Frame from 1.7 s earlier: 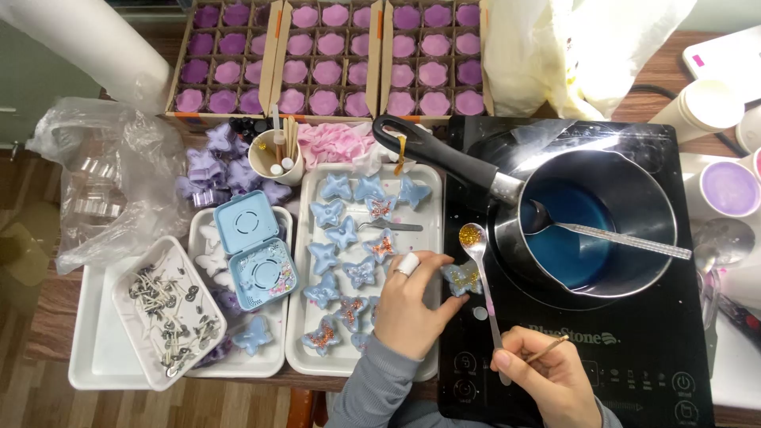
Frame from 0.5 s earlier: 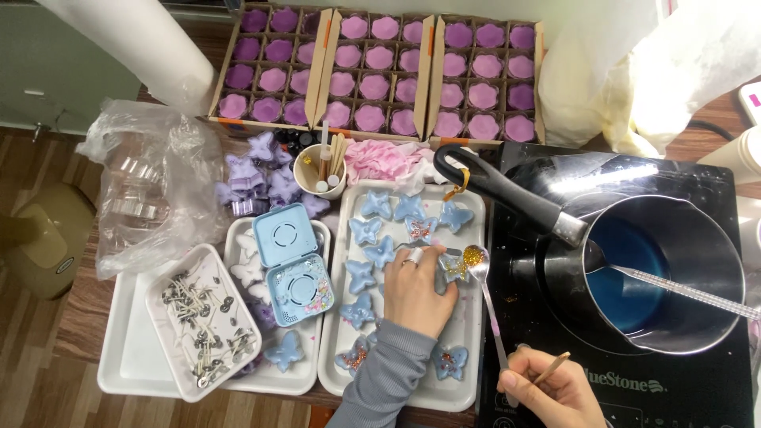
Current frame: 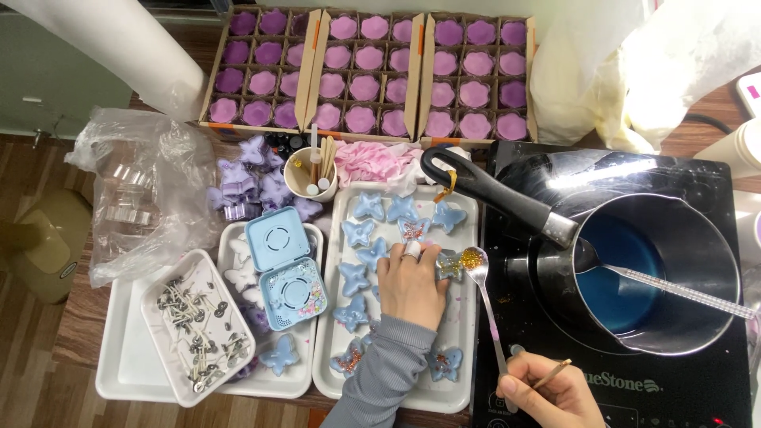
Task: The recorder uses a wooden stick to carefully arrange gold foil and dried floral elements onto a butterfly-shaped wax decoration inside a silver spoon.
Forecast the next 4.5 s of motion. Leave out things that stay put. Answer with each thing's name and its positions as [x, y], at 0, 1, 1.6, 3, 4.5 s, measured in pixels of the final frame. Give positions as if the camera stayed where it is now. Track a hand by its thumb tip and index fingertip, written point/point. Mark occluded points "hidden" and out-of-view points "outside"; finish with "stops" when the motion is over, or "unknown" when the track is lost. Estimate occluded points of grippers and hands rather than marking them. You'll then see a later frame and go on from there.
long silver spoon with gold glitter: [492, 326] [445, 332] [444, 327] [470, 328] [547, 375]
flat wooden stick: [549, 376] [499, 371] [498, 369] [531, 378] outside
blue wax butterfly: [353, 278] [350, 280] [351, 276] [381, 296] [529, 332]
left hand: [444, 283]/[437, 247] [368, 291]/[334, 265] [360, 294]/[340, 267] [400, 304]/[363, 268] [563, 427]/[559, 408]
right hand: [505, 376]/[505, 396] [461, 383]/[469, 403] [459, 378]/[466, 399] [486, 385]/[491, 403] outside

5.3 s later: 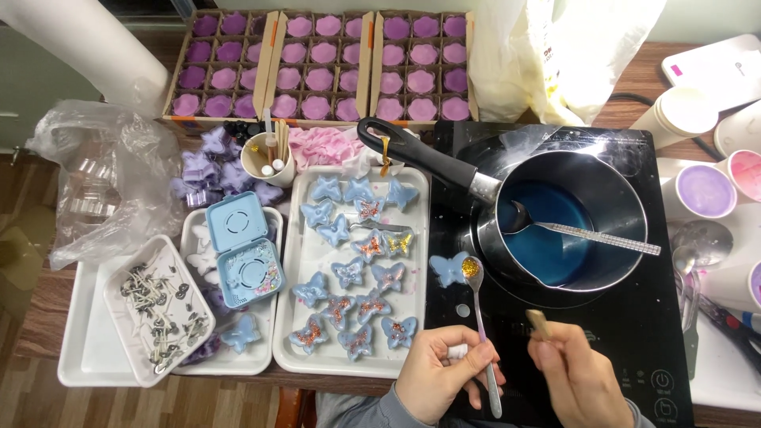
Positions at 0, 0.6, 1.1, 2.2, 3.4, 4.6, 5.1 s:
long silver spoon with gold glitter: [482, 332] [479, 333] [479, 333] [479, 336] [470, 341] [462, 333] [458, 331]
flat wooden stick: [540, 327] [497, 312] [505, 314] [508, 315] [501, 323] [494, 321] [485, 323]
left hand: [488, 346]/[492, 361] [486, 346]/[488, 361] [483, 344]/[489, 361] [480, 349]/[483, 368] [471, 352]/[473, 372] [462, 345]/[465, 362] [457, 345]/[461, 362]
right hand: [545, 344]/[540, 328] [517, 329]/[507, 304] [527, 327]/[518, 308] [530, 327]/[521, 310] [526, 334]/[514, 316] [519, 330]/[508, 313] [514, 335]/[500, 316]

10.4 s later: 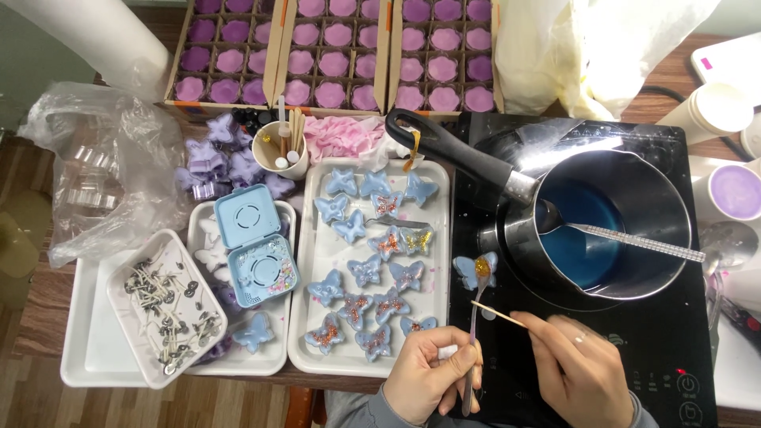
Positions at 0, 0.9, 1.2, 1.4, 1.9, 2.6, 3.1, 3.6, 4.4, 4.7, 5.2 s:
left hand: [472, 346]/[475, 366] [469, 355]/[476, 370] [468, 354]/[475, 370] [466, 353]/[472, 371] [469, 358]/[475, 373] [466, 361]/[471, 375] [468, 356]/[474, 372] [477, 355]/[481, 373] [476, 348]/[481, 364] stops

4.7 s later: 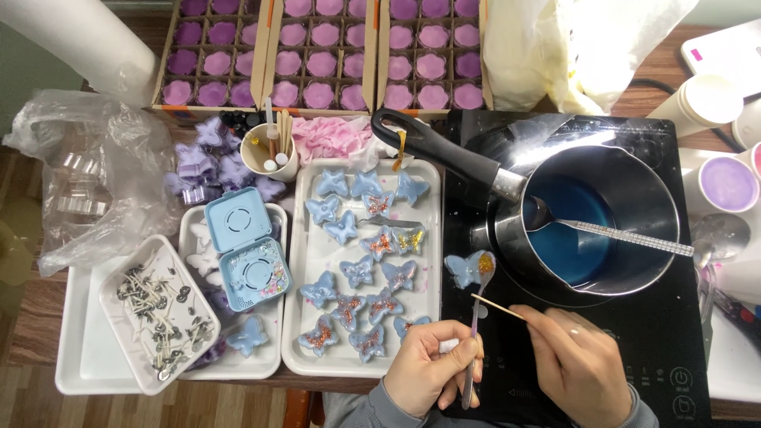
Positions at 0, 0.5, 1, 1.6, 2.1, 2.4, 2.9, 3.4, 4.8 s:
flat wooden stick: [502, 308] [507, 311] [518, 308] [500, 308] [490, 316] [500, 318] [506, 312] [509, 317] [510, 309]
left hand: [473, 339]/[476, 358] [471, 339]/[476, 354] [472, 338]/[477, 354] [467, 342]/[471, 360] [458, 339]/[466, 353] [458, 338]/[463, 355] [459, 340]/[462, 358] stops
right hand: [534, 325]/[521, 306] [537, 326]/[524, 307] [547, 321]/[536, 306] [527, 323]/[516, 305] [520, 329]/[506, 310] [529, 327]/[516, 309] [535, 320]/[522, 303] stops

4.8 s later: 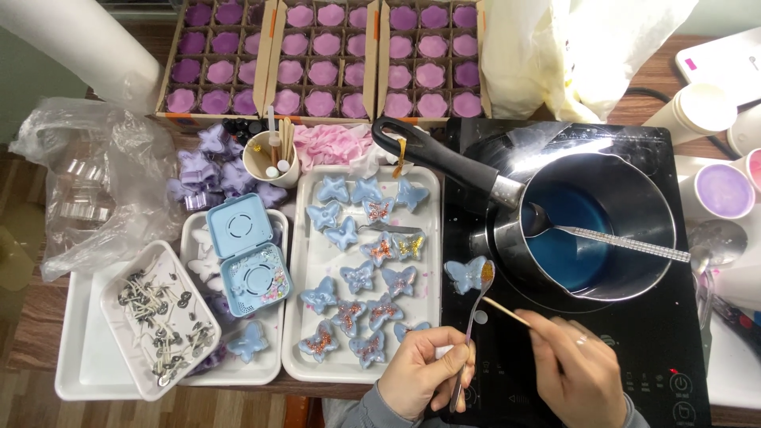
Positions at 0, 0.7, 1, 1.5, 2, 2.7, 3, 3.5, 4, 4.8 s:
long silver spoon with gold glitter: [468, 334] [467, 333] [466, 330] [466, 327] [465, 325] [476, 322] [484, 321] [497, 316] [474, 308] [410, 300]
flat wooden stick: [511, 314] [504, 312] [510, 311] [515, 307] [520, 307] [511, 376] [529, 372] [543, 370] [522, 353] [456, 330]
blue wax butterfly: [465, 275] [465, 275] [465, 275] [465, 275] [465, 275] [465, 275] [465, 275] [468, 281] [380, 289] [284, 261]
left hand: [466, 345]/[468, 367] [465, 342]/[468, 363] [462, 338]/[471, 357] [462, 335]/[471, 351] [460, 334]/[470, 354] [484, 347]/[483, 353] [474, 333]/[470, 322] [462, 300]/[449, 261] [398, 298]/[387, 262] [316, 277]/[289, 249]
right hand: [536, 328]/[527, 309] [532, 327]/[522, 308] [536, 325]/[528, 304] [542, 320]/[533, 301] [544, 324]/[540, 308] [483, 389]/[474, 376] [495, 376]/[491, 384] [508, 372]/[503, 384] [488, 365]/[488, 373] [431, 349]/[433, 358]

